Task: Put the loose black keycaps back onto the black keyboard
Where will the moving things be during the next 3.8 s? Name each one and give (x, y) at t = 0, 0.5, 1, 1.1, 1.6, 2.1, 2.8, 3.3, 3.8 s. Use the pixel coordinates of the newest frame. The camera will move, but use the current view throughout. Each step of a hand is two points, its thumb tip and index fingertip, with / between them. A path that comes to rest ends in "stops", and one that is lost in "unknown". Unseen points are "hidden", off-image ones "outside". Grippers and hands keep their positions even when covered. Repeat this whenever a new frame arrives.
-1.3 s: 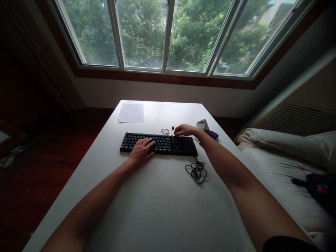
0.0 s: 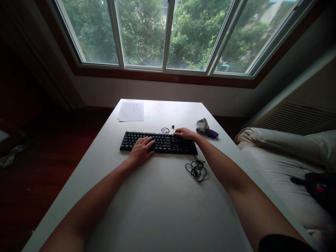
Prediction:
black keycap: (173, 127) (173, 127) (173, 127) (173, 127) (173, 127) (173, 127) (178, 130) (179, 134) (179, 134)
right hand: (174, 135)/(175, 136) (175, 135)/(175, 136) (175, 134)/(175, 134) (175, 134)/(175, 134) (175, 135)/(174, 135) (175, 128)/(175, 125) (179, 131)/(178, 130) (180, 136)/(178, 135) (179, 135)/(178, 135)

